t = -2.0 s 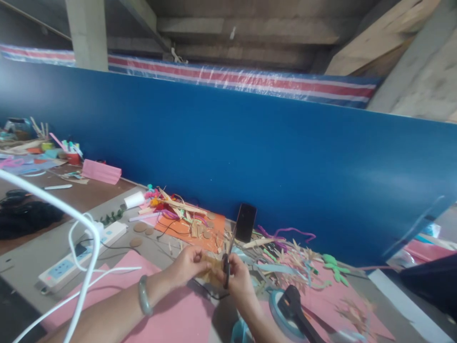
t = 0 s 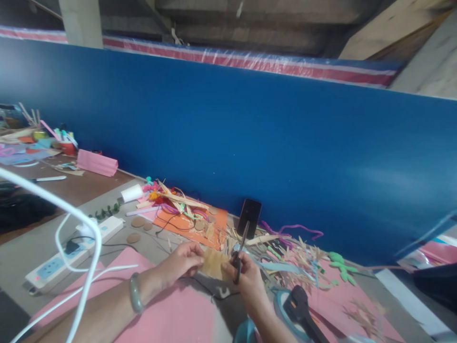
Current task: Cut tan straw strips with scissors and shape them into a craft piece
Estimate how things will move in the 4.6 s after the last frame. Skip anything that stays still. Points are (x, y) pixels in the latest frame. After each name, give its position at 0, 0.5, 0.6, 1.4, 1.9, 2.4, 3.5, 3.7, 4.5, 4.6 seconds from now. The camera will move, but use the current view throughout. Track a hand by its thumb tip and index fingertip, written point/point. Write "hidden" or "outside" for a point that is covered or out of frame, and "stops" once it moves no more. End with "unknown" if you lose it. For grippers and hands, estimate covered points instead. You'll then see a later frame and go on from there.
black-handled scissors: (239, 254) (235, 256) (237, 257) (240, 256) (240, 258) (235, 261) (226, 274) stops
tan straw craft piece: (214, 264) (206, 264) (206, 271) (211, 267) (209, 270) (209, 269) (199, 262) (199, 264) (198, 268) (198, 268)
left hand: (205, 261)/(201, 258) (204, 251)/(205, 252) (207, 258)/(209, 257) (210, 257)/(203, 261) (208, 262)/(207, 257) (205, 256)/(204, 263) (207, 256)/(204, 256) (208, 260)/(205, 261) (208, 265)/(204, 265) (207, 264)/(203, 263)
right hand: (222, 263)/(235, 265) (218, 267)/(228, 268) (219, 266)/(228, 267) (222, 265)/(233, 267) (222, 265)/(232, 268) (216, 270)/(226, 271) (228, 296)/(237, 286) (227, 298)/(239, 289) (228, 291)/(242, 291) (228, 289)/(242, 290)

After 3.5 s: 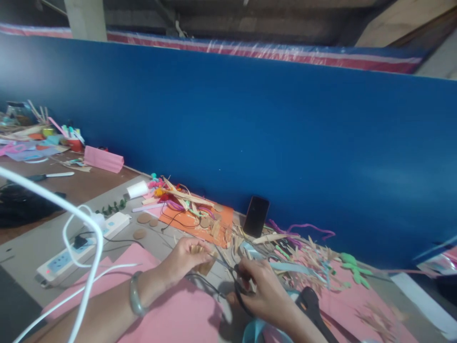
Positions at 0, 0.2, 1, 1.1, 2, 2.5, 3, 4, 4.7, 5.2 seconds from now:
black-handled scissors: (233, 273) (231, 275) (232, 276) (232, 276) (247, 262) (249, 258) (241, 263) (228, 278) (222, 280) (223, 280)
tan straw craft piece: (205, 261) (205, 263) (204, 267) (204, 266) (225, 291) (219, 267) (217, 276) (199, 241) (201, 247) (204, 248)
left hand: (214, 255)/(210, 255) (214, 259)/(211, 259) (214, 264)/(210, 263) (214, 263)/(210, 261) (224, 295)/(214, 288) (223, 275)/(221, 271) (220, 277)/(213, 276) (205, 237)/(203, 235) (205, 240)/(205, 244) (204, 247)/(201, 238)
right hand: (235, 296)/(245, 286) (234, 298)/(247, 290) (235, 291)/(250, 292) (235, 289)/(250, 291) (225, 273)/(235, 272) (227, 273)/(238, 269) (219, 277)/(234, 275) (224, 288)/(235, 291) (214, 291)/(229, 295) (215, 291)/(229, 295)

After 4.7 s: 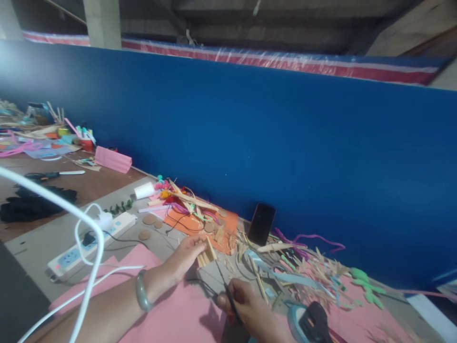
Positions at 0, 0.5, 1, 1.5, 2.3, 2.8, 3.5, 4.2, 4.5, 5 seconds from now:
black-handled scissors: (226, 288) (227, 287) (236, 277) (245, 274) (251, 270) (252, 273) (255, 279) (253, 283) stops
tan straw craft piece: (206, 252) (209, 253) (209, 259) (221, 288) (225, 284) (222, 282) (226, 285) (223, 289) stops
left hand: (210, 245)/(209, 249) (209, 252)/(206, 242) (212, 253)/(212, 251) (222, 283)/(222, 265) (226, 287)/(225, 284) (227, 283)/(223, 283) (227, 287)/(222, 284) (219, 275)/(213, 270) (218, 273)/(215, 271) (226, 286)/(219, 269)
right hand: (218, 298)/(232, 304) (219, 299)/(232, 304) (222, 287)/(235, 291) (223, 287)/(237, 282) (233, 279)/(239, 282) (229, 278)/(238, 280) (230, 279)/(238, 284) (229, 283)/(237, 283) stops

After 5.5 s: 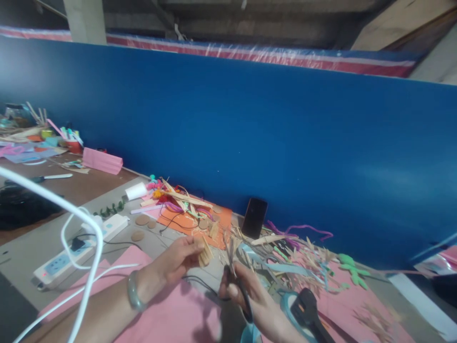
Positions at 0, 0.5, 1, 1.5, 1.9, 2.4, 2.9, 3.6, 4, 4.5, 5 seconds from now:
black-handled scissors: (232, 273) (226, 289) (225, 288) (224, 283) (221, 279) (223, 274) (223, 274) (230, 273) (229, 271) (233, 270) (240, 270)
tan straw craft piece: (203, 250) (197, 240) (200, 247) (205, 253) (208, 258) (207, 253) (205, 252) (207, 270) (210, 274) (218, 260) (212, 269)
left hand: (207, 246)/(203, 255) (196, 233)/(196, 235) (200, 240)/(202, 245) (207, 248)/(205, 256) (212, 252)/(207, 262) (209, 248)/(206, 257) (208, 248)/(206, 255) (213, 270)/(207, 267) (216, 274)/(211, 273) (208, 256)/(206, 255) (213, 274)/(213, 257)
right hand: (229, 284)/(227, 287) (238, 313)/(231, 319) (237, 309)/(226, 316) (238, 295)/(219, 316) (233, 284)/(221, 310) (231, 271)/(227, 301) (228, 272)/(232, 309) (218, 282)/(225, 280) (221, 280)/(221, 276) (231, 278)/(229, 276) (225, 274)/(229, 270)

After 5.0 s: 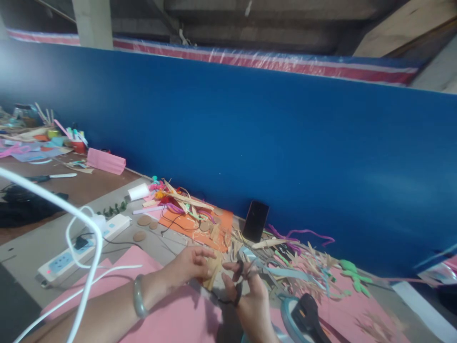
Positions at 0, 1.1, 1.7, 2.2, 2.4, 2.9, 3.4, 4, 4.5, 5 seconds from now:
black-handled scissors: (241, 272) (242, 268) (232, 268) (216, 285) (216, 284) (216, 283) (216, 282) stops
tan straw craft piece: (212, 272) (215, 279) (207, 255) (202, 240) (204, 244) (205, 248) (203, 249) (201, 247) (201, 247) (202, 250)
left hand: (214, 276)/(214, 260) (220, 293)/(222, 294) (213, 262)/(210, 263) (207, 247)/(206, 249) (209, 252)/(207, 254) (210, 255)/(208, 256) (208, 255)/(208, 257) (207, 254)/(207, 255) (208, 254)/(207, 255) (210, 258)/(207, 259)
right hand: (226, 277)/(230, 272) (220, 276)/(230, 279) (220, 275)/(224, 281) (209, 293)/(212, 302) (207, 293)/(215, 300) (204, 293)/(216, 303) (205, 290)/(218, 302) (206, 289)/(222, 301) stops

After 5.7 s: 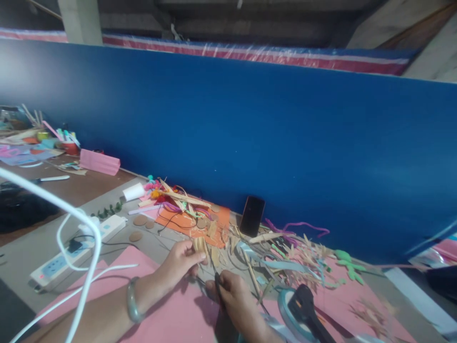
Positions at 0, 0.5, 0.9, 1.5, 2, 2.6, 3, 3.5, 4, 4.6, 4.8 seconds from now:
tan straw craft piece: (200, 249) (195, 237) (199, 246) (198, 245) (197, 245) (199, 251) (199, 253) (195, 241) (198, 247) stops
left hand: (206, 252)/(203, 257) (202, 242)/(200, 248) (203, 254)/(204, 255) (202, 254)/(202, 255) (201, 250)/(201, 255) (205, 257)/(203, 265) (205, 261)/(204, 269) (202, 242)/(200, 248) (203, 249)/(201, 254) stops
right hand: (208, 281)/(222, 293) (206, 292)/(220, 290) (207, 291)/(221, 291) (206, 288)/(221, 291) (207, 285)/(223, 293) (206, 286)/(222, 296) (209, 289)/(224, 300) (211, 283)/(224, 290) (212, 289)/(226, 291) stops

